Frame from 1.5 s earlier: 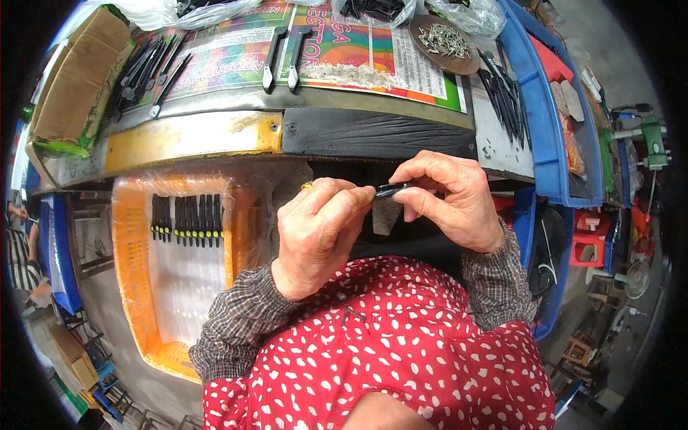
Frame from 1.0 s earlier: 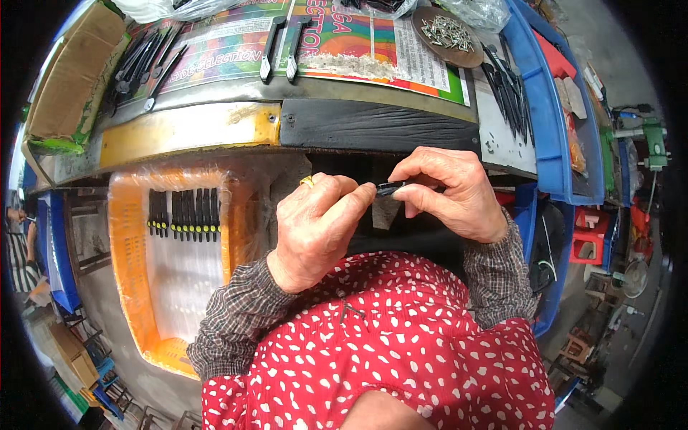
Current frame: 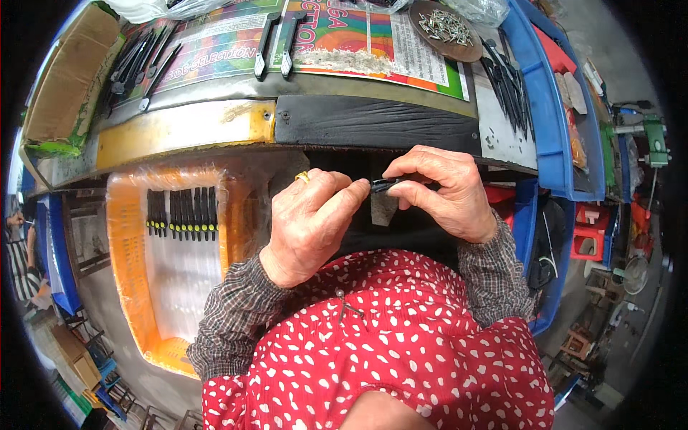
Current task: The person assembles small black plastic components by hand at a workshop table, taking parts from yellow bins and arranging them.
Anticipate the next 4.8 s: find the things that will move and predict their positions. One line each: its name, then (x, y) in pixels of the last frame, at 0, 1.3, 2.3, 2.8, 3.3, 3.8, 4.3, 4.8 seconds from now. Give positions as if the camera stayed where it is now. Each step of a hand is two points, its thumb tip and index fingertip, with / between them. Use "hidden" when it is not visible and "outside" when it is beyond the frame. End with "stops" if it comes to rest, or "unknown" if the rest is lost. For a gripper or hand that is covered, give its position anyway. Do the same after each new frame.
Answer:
black plastic strip with rounded end: (376, 185) (375, 193) (371, 198) (372, 201) (368, 198) (371, 201) stops
left hand: (350, 200)/(363, 186) (351, 203)/(365, 188) (351, 207)/(362, 195) (354, 209)/(363, 196) (352, 208)/(361, 195) (353, 208)/(363, 198) stops
right hand: (397, 187)/(391, 174) (391, 198)/(389, 190) (390, 203)/(384, 193) (391, 204)/(385, 194) (385, 200)/(379, 189) (383, 205)/(382, 194) (384, 210)/(378, 200) (378, 208)/(377, 199)

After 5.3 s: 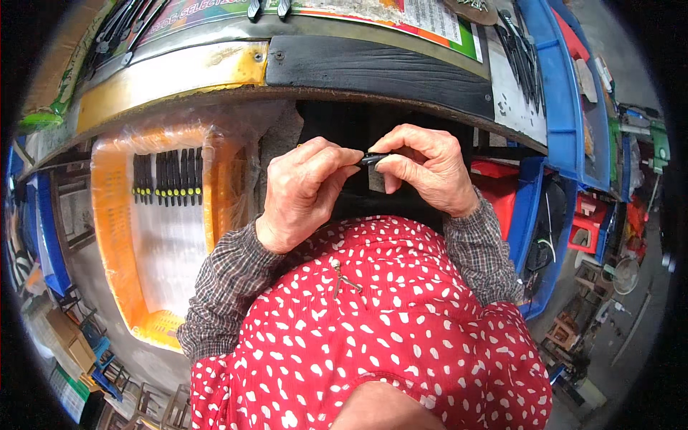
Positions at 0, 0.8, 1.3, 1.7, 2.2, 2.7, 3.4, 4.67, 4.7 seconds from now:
right hand: (378, 164)/(376, 160) (374, 158)/(376, 146) (371, 166)/(374, 150) (376, 168)/(371, 156) (372, 169)/(370, 153) (372, 170)/(371, 151) (380, 163)/(374, 151) (380, 175)/(378, 157) (381, 175)/(379, 157)

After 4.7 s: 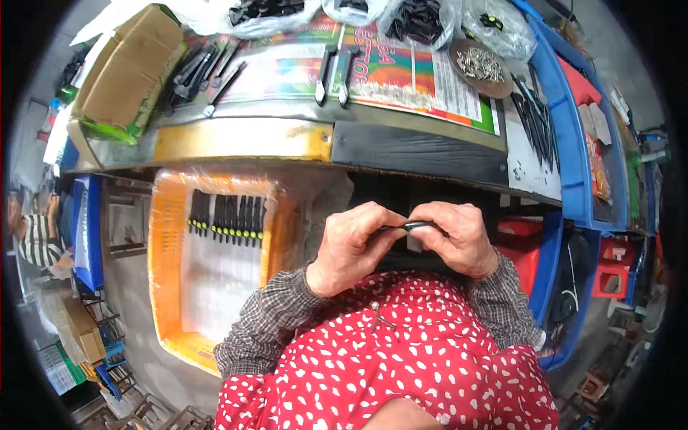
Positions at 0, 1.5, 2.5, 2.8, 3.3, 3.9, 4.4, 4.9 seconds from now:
black plastic strip with rounded end: (410, 226) (308, 67) (320, 68) stops
black plastic strip with rounded end: (225, 87) (225, 87) (232, 77) (215, 71) (271, 88) (290, 112) (403, 161) (413, 185)
small black plastic clip: hidden hidden hidden hidden hidden (418, 34) (424, 177) (432, 202)
left hand: (396, 232)/(398, 222) (316, 51)/(305, 42) (222, 87)/(218, 84) (215, 82)/(212, 74) (271, 112)/(271, 95) (292, 136)/(291, 118) (399, 179)/(399, 160) (406, 201)/(407, 184)
right hand: (414, 234)/(413, 219) (435, 165)/(430, 150) (435, 156)/(434, 145) (460, 105)/(461, 98) (433, 35)/(434, 33) (425, 41)/(424, 36) (429, 184)/(423, 166) (435, 209)/(434, 192)

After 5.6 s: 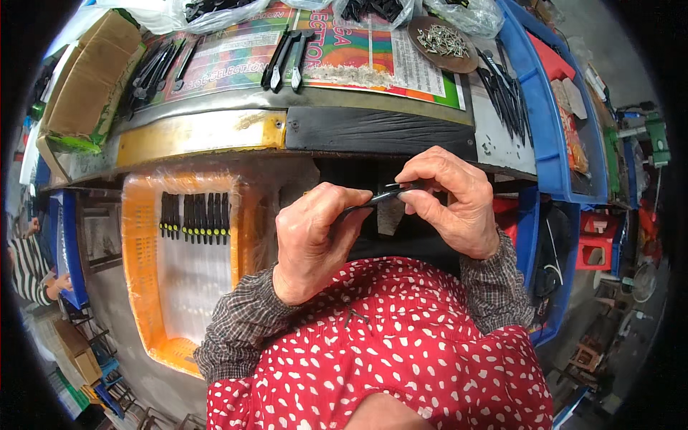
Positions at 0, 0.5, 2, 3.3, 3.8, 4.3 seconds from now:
black plastic strip with rounded end: (368, 202) (374, 201) (375, 204) (365, 202) (339, 178) (253, 95)
small black plastic clip: (399, 187) (396, 193) (393, 200) (398, 199) (385, 178) (281, 128)
left hand: (360, 212)/(363, 198) (357, 212)/(364, 200) (356, 213)/(367, 198) (355, 214)/(353, 200) (329, 185)/(323, 169) (250, 83)/(253, 82)
right hand: (404, 196)/(404, 177) (397, 202)/(395, 188) (396, 206)/(391, 193) (387, 208)/(390, 192) (369, 196)/(374, 171) (373, 163)/(374, 133)

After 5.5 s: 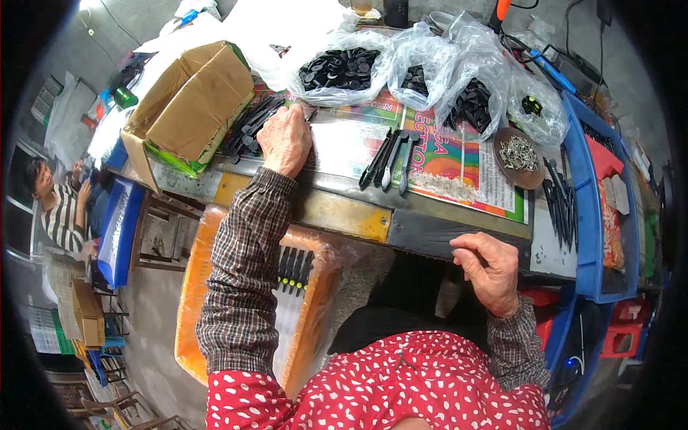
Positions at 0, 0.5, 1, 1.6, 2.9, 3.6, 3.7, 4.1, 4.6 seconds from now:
black plastic strip with rounded end: (308, 118) (333, 137) (380, 193) (390, 204) (451, 262) (445, 286) stops
small black plastic clip: hidden hidden hidden hidden (459, 275) (473, 278) (472, 279) (462, 286) (458, 289)
left hand: (306, 125)/(298, 121) (325, 143)/(326, 141) (374, 204)/(372, 193) (382, 218)/(383, 206) (448, 272)/(447, 257) (436, 289)/(441, 280) (435, 291)/(441, 282) (430, 294)/(440, 286) (428, 295)/(439, 287)
right hand: (457, 253)/(456, 244) (472, 242)/(472, 237) (500, 154)/(502, 151) (469, 116)/(474, 113) (458, 284)/(459, 268) (477, 286)/(482, 272) (475, 286)/(479, 272) (464, 293)/(465, 281) (459, 294)/(460, 284)

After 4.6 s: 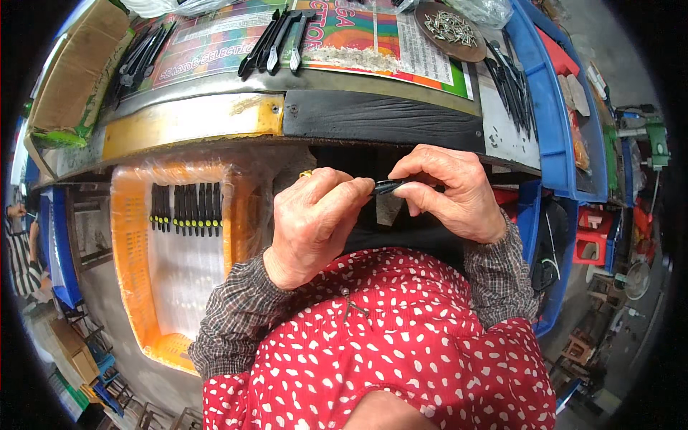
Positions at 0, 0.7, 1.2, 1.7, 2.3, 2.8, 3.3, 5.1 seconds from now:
black plastic strip with rounded end: (377, 188) (373, 190) (371, 192) (367, 191) (366, 192) (366, 190) (359, 140) (313, 46)
small black plastic clip: (396, 184) (390, 187) (388, 189) (386, 186) (384, 187) (391, 186) (388, 153) (320, 14)
left hand: (357, 199)/(368, 184) (357, 199)/(365, 188) (355, 198)/(362, 191) (353, 199)/(357, 190) (360, 202)/(360, 189) (359, 201)/(360, 186) (321, 153)/(338, 123) (158, 61)/(149, 63)
right hand: (399, 191)/(397, 177) (397, 191)/(392, 182) (392, 192)/(394, 183) (387, 192)/(384, 184) (381, 194)/(378, 184) (376, 199)/(383, 183) (369, 168)/(380, 131) (393, 114)/(392, 110)

